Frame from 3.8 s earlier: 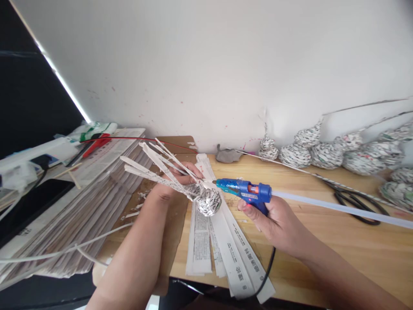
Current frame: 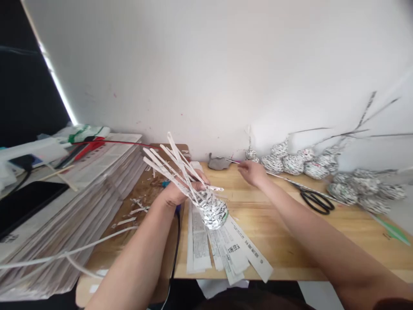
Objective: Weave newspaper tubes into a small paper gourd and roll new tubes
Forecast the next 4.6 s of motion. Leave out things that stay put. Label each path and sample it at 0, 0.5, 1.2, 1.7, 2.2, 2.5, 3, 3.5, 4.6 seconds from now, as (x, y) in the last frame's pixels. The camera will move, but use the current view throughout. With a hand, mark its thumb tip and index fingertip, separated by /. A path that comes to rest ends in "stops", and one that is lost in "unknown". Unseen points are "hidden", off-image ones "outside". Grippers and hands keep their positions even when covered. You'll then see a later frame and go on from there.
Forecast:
woven newspaper gourd with loose spokes: (212, 209) (212, 200) (203, 186) (203, 188) (205, 191) (206, 192) (206, 193) (210, 193) (213, 194)
long rolled newspaper tube: (298, 185) (302, 185) (296, 165) (295, 165) (293, 170) (293, 173) (294, 177) (294, 191) (290, 193)
left hand: (207, 188)/(206, 184) (204, 182)/(202, 179) (194, 172)/(189, 168) (195, 172)/(190, 169) (199, 176)/(198, 173) (199, 177)/(198, 174) (201, 176)/(200, 174) (205, 179)/(204, 176) (211, 181)/(210, 182)
right hand: (239, 169)/(237, 168) (236, 159)/(233, 160) (239, 163)/(233, 167) (238, 165)/(232, 169) (230, 173)/(226, 177) (228, 175)/(225, 181) (224, 177)/(225, 184) (218, 182)/(214, 181) (221, 183)/(216, 181)

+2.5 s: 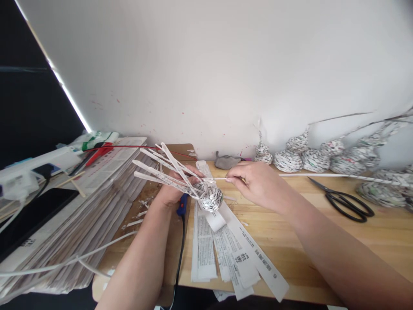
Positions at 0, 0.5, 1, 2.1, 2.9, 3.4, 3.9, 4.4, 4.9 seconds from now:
woven newspaper gourd with loose spokes: (209, 195) (210, 196) (214, 196) stops
long rolled newspaper tube: (313, 175) (314, 180) (316, 197) (310, 198) (311, 197) (318, 204) (308, 193) stops
left hand: (201, 180)/(201, 176) (204, 179)/(203, 176) (208, 181)/(207, 178) (213, 184)/(213, 185) stops
right hand: (232, 177)/(229, 183) (228, 179)/(230, 187) (222, 184)/(218, 184) (226, 185)/(220, 184) (220, 178)/(226, 185) (220, 178)/(223, 182) (227, 166)/(238, 179) (231, 163)/(238, 173) (227, 186)/(225, 187)

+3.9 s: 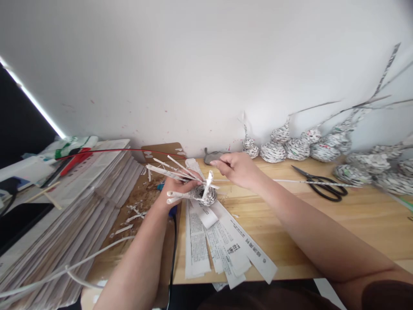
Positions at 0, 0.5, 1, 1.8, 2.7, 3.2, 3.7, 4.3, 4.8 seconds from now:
woven newspaper gourd with loose spokes: (205, 194) (205, 193) (206, 194) (208, 195) (249, 157) (245, 156) stops
long rolled newspaper tube: (287, 181) (288, 182) (289, 183) (284, 182) (296, 179) (301, 178) (305, 195) stops
newspaper strip with red lettering: (208, 218) (208, 218) (208, 218) (208, 218) (208, 218) (208, 218) (210, 203) stops
left hand: (201, 182)/(201, 182) (201, 181)/(200, 181) (200, 181)/(201, 181) (206, 183)/(205, 177) (200, 175)/(198, 174) (203, 177)/(202, 177) (209, 193)/(208, 185) (202, 194)/(206, 184) (196, 191)/(199, 190)
right hand: (213, 162)/(225, 174) (218, 158)/(225, 168) (215, 182)/(214, 183) (205, 187)/(208, 183) (254, 144)/(257, 147) (253, 139)/(251, 146) (282, 105)/(278, 112) (215, 170)/(211, 169) (220, 185)/(222, 186)

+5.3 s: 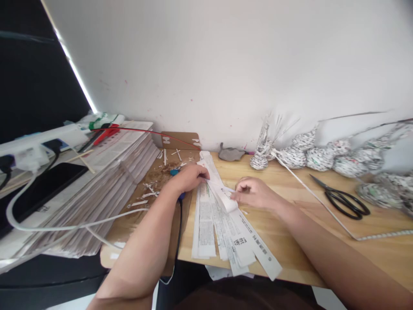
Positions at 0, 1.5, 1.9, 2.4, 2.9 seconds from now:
newspaper strip with red lettering: (221, 192) (221, 190) (236, 220) (210, 239) (226, 218)
left hand: (203, 181)/(208, 182) (210, 156)/(207, 159) (211, 163)/(208, 155) (198, 156)/(203, 156) (191, 153)/(197, 154)
right hand: (231, 196)/(238, 198) (231, 213)/(230, 212) (271, 258)/(257, 263) (229, 211)/(232, 215) (231, 192)/(231, 195)

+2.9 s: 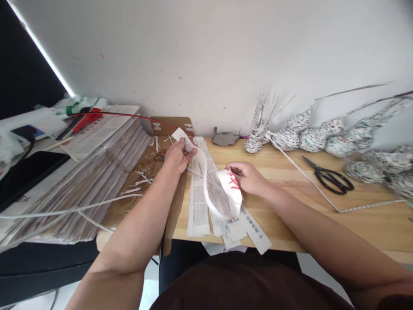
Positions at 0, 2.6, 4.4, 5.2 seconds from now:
newspaper strip with red lettering: (219, 200) (220, 221) (225, 214) (215, 215)
newspaper strip with black heading: (252, 226) (353, 214) (255, 176) (239, 173)
left hand: (182, 139)/(189, 138) (212, 151)/(212, 160) (200, 140)/(206, 144) (209, 146)/(210, 156)
right hand: (224, 175)/(224, 178) (314, 147)/(324, 164) unknown

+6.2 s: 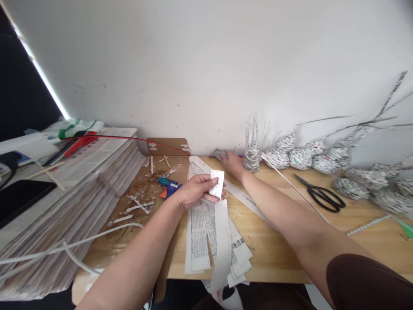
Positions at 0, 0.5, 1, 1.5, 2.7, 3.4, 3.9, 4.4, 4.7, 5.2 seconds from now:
newspaper strip with black heading: (237, 194) (237, 194) (237, 194) (237, 194) (237, 194) (237, 194) (237, 194) (237, 203) (241, 200) (241, 200)
small gray cloth: (220, 156) (217, 159) (217, 162) (218, 157) (220, 157) (225, 156) (230, 159) stops
left hand: (219, 179)/(225, 185) (222, 179)/(226, 182) (221, 178)/(225, 181) (212, 173)/(220, 174) (214, 175)/(221, 177) (215, 175)/(221, 177) (216, 175)/(223, 178) (223, 181)/(227, 185) (222, 180)/(227, 183) (226, 182)/(230, 185)
right hand: (222, 155)/(222, 154) (221, 152)/(223, 158) (220, 153)/(222, 160) (222, 154)/(223, 156) (224, 150)/(225, 159) (230, 143)/(228, 147) (227, 172)/(230, 174) (209, 167)/(208, 165) (213, 168)/(211, 168) (232, 182)/(226, 186)

